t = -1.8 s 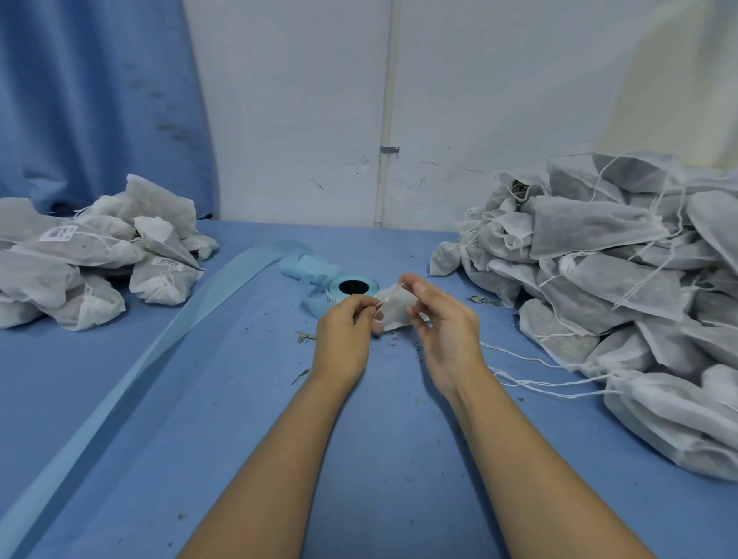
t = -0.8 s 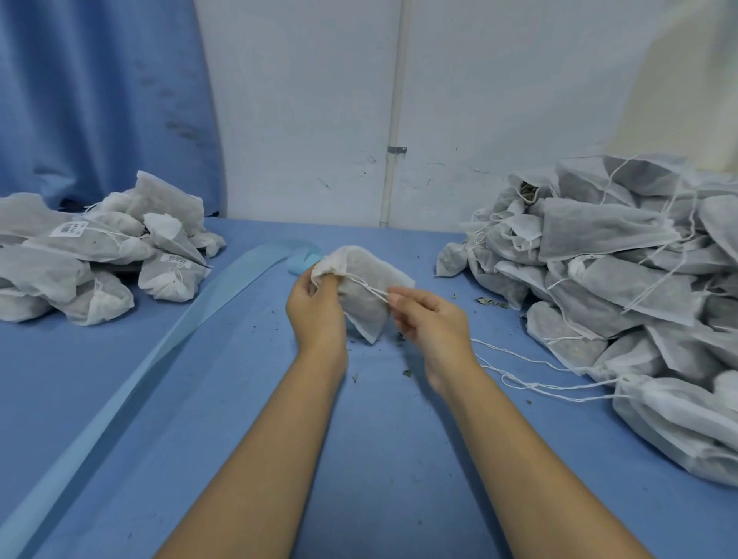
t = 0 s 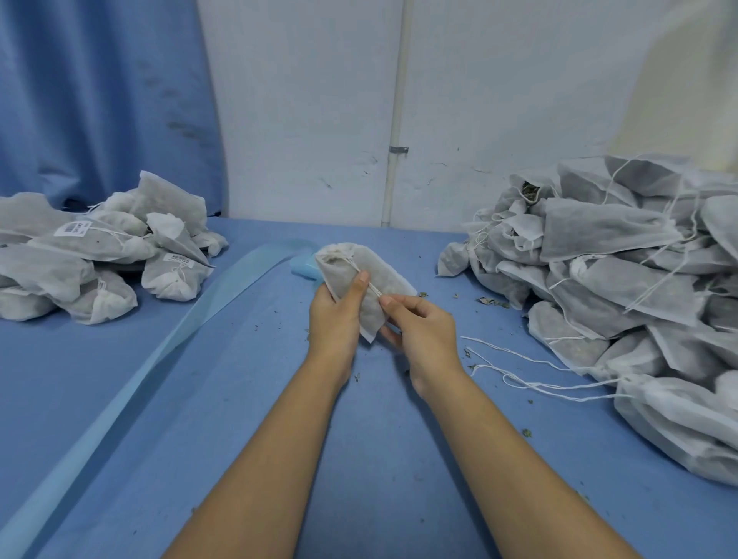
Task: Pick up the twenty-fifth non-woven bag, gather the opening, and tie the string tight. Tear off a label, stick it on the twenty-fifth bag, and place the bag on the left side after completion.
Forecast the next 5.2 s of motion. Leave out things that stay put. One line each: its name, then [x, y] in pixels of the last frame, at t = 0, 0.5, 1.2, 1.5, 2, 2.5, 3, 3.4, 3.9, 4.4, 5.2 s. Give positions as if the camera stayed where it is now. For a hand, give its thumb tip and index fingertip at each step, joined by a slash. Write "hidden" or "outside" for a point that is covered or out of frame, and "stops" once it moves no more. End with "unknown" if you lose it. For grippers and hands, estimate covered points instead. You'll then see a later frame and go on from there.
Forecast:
white non-woven drawstring bag: [364, 286] [334, 295] [370, 322] [367, 325] [368, 341] [361, 350] [363, 352] [364, 352] [361, 337] [340, 296] [363, 289]
white barcode label: hidden hidden hidden hidden hidden hidden hidden [398, 316] [406, 309] [363, 317] [374, 320]
left hand: [366, 274]/[363, 275] [323, 295]/[322, 288] [350, 310]/[352, 317] [346, 312]/[349, 317] [364, 326]/[374, 332] [356, 341]/[345, 335] [352, 347]/[352, 336] [355, 345]/[365, 337] [346, 332]/[351, 321] [342, 296]/[342, 268] [371, 284]/[366, 267]
right hand: [381, 300]/[380, 300] [396, 322]/[396, 308] [382, 343]/[372, 307] [390, 335]/[381, 303] [398, 332]/[388, 301] [380, 333]/[383, 298] [393, 327]/[403, 294] [397, 319]/[402, 307] [414, 307]/[415, 302] [369, 307]/[384, 272] [356, 313]/[398, 261]

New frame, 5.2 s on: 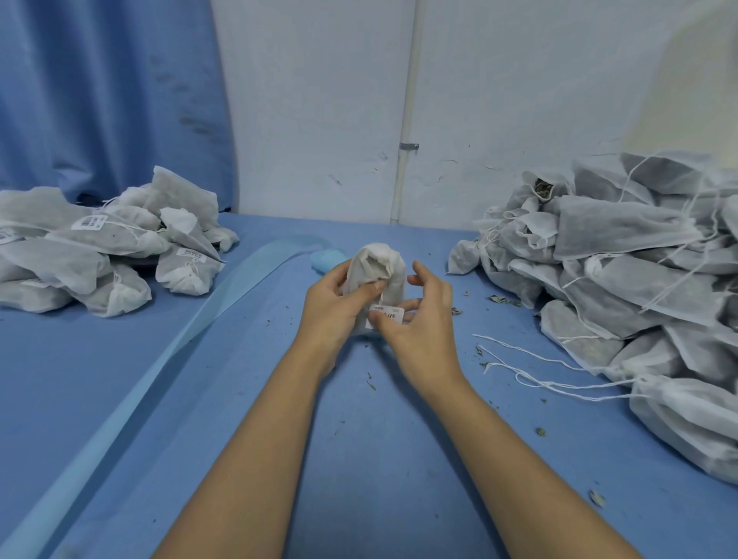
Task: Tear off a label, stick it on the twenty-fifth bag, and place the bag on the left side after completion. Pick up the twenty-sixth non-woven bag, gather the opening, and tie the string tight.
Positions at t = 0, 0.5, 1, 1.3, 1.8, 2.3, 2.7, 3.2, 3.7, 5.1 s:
white non-woven drawstring bag: [376, 285] [390, 271] [393, 269] [383, 270] [129, 242] stops
white non-woven drawstring bag: [536, 275] [536, 275] [536, 275] [536, 275] [536, 275] [536, 275] [535, 269] [449, 286] [433, 289] [451, 285]
white barcode label: [385, 317] [402, 289] [400, 288] [393, 290] [110, 229] stops
left hand: [384, 280]/[380, 263] [389, 262]/[386, 273] [384, 270]/[399, 283] [375, 270]/[383, 291] [327, 254]/[317, 244] [421, 257]/[441, 258] [421, 263]/[440, 264] [413, 282]/[421, 282] [436, 298]/[441, 311] [413, 300]/[415, 302]
right hand: [369, 309]/[411, 257] [388, 281]/[412, 272] [409, 276]/[395, 278] [409, 282]/[397, 285] [414, 309]/[398, 305] [485, 294]/[491, 271] [516, 294]/[535, 269] [472, 288]/[463, 288] [440, 305]/[440, 286] [438, 295]/[423, 287]

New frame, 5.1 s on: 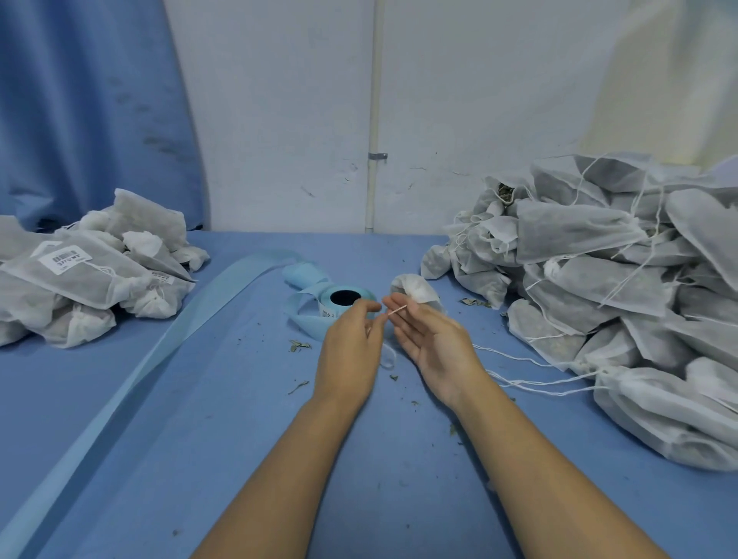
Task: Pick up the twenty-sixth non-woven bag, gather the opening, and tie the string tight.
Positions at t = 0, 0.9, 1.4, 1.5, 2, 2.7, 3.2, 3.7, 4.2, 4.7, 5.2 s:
white non-woven drawstring bag: [415, 293] [408, 298] [399, 323] [394, 326] [382, 320] [385, 313] [389, 314] [386, 305] [353, 281] [345, 288] [343, 284]
left hand: [381, 309]/[384, 311] [407, 314]/[414, 323] [375, 305]/[387, 312] [366, 303]/[376, 311] [365, 300]/[376, 302] [376, 312]/[386, 321] [379, 320]/[390, 321] [381, 305]/[384, 304] [318, 247]/[330, 257] [312, 269]/[329, 260] [345, 277]/[347, 277]
right hand: [406, 302]/[391, 296] [429, 319]/[418, 277] [417, 324]/[392, 306] [410, 328]/[386, 316] [399, 327]/[370, 316] [403, 299]/[397, 292] [409, 291]/[408, 284] [412, 285]/[414, 267] [377, 303]/[378, 298] [373, 304]/[373, 302] [372, 304]/[374, 303]

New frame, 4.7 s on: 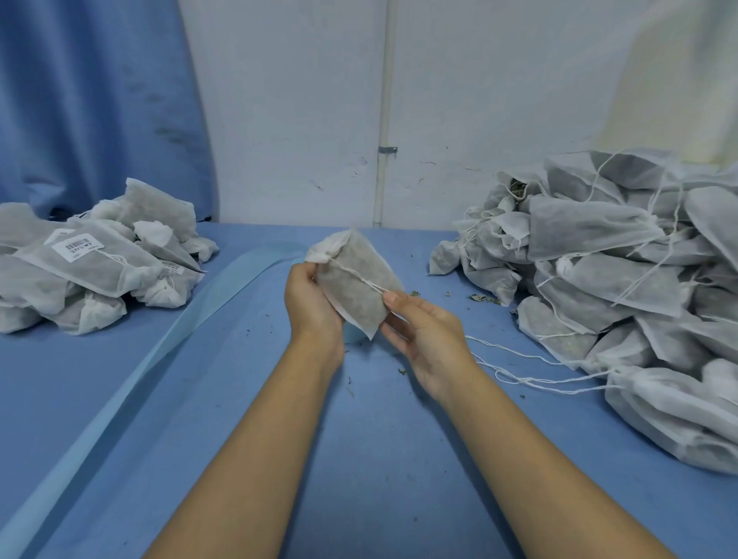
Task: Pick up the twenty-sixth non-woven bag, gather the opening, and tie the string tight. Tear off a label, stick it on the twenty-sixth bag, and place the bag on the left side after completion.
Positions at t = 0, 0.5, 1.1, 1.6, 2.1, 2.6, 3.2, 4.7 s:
white non-woven drawstring bag: [356, 280] [354, 276] [361, 329] [335, 321] [345, 322] [346, 322] [345, 323] [347, 281]
white barcode label: hidden hidden hidden [367, 312] [377, 310] [386, 308] [399, 308] [352, 308]
left hand: [322, 261]/[339, 253] [355, 270]/[357, 270] [344, 323]/[336, 334] [312, 312]/[304, 330] [328, 319]/[313, 328] [330, 319]/[311, 329] [329, 320]/[311, 328] [344, 269]/[354, 268]
right hand: [383, 298]/[383, 296] [381, 298]/[384, 297] [395, 331]/[387, 313] [358, 322]/[381, 301] [369, 314]/[379, 302] [389, 308]/[385, 303] [409, 307]/[406, 303] [361, 290]/[359, 285]

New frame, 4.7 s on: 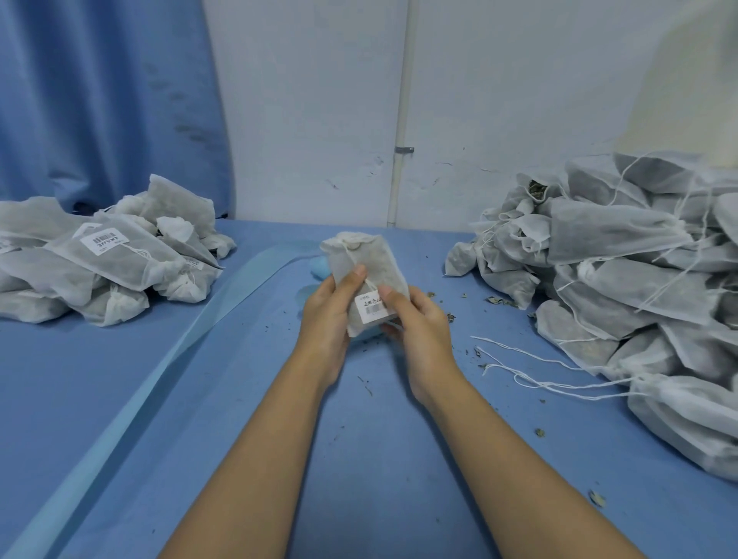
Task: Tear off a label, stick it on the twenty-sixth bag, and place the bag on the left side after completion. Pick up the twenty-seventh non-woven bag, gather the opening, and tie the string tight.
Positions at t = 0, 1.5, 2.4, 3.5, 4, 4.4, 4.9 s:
white non-woven drawstring bag: [366, 280] [168, 207] stops
white non-woven drawstring bag: [461, 258] [461, 258] [440, 248] [434, 278] [424, 282] [416, 281] [402, 276]
left hand: [365, 268]/[375, 267] [379, 243]/[399, 239] [401, 238]/[413, 235] [408, 284]/[406, 276] [405, 287]/[413, 279] [412, 276]/[403, 309] [398, 276]/[409, 284]
right hand: [381, 289]/[379, 285] [431, 293]/[427, 274] [466, 258]/[461, 235] [425, 299]/[441, 277] [438, 286]/[443, 263] [429, 271]/[433, 278] [426, 284]/[405, 305]

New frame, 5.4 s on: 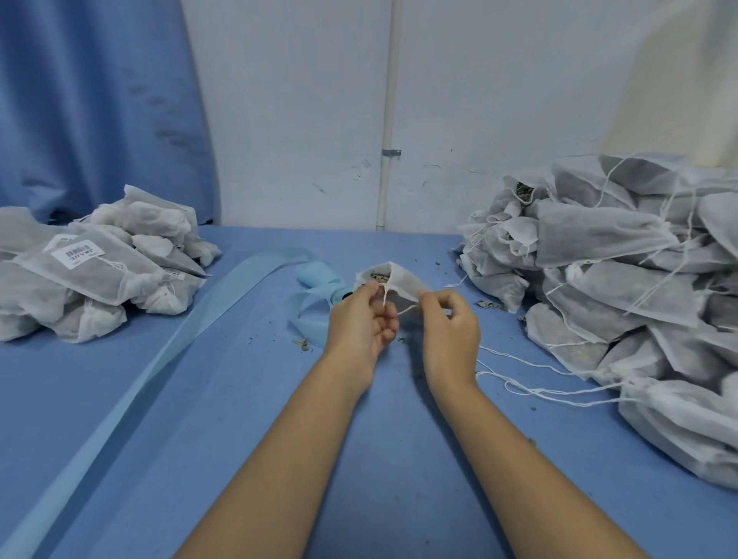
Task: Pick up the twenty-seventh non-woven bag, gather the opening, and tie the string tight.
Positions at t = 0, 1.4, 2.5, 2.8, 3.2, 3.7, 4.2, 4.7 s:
white non-woven drawstring bag: [393, 285] [428, 294] [434, 292] [428, 299] [415, 286] [432, 300] [432, 307] [424, 309]
left hand: [378, 286]/[387, 295] [351, 287]/[362, 269] [402, 313]/[408, 321] [391, 312]/[383, 323] [411, 314]/[422, 308] [409, 313]/[418, 321] [376, 299]/[384, 306] [377, 305]/[388, 312]
right hand: [422, 293]/[416, 309] [409, 297]/[403, 295] [420, 296]/[409, 295] [427, 312]/[425, 329] [432, 322]/[420, 309] [426, 324]/[412, 293] [406, 339]/[379, 314] [410, 336]/[383, 312]

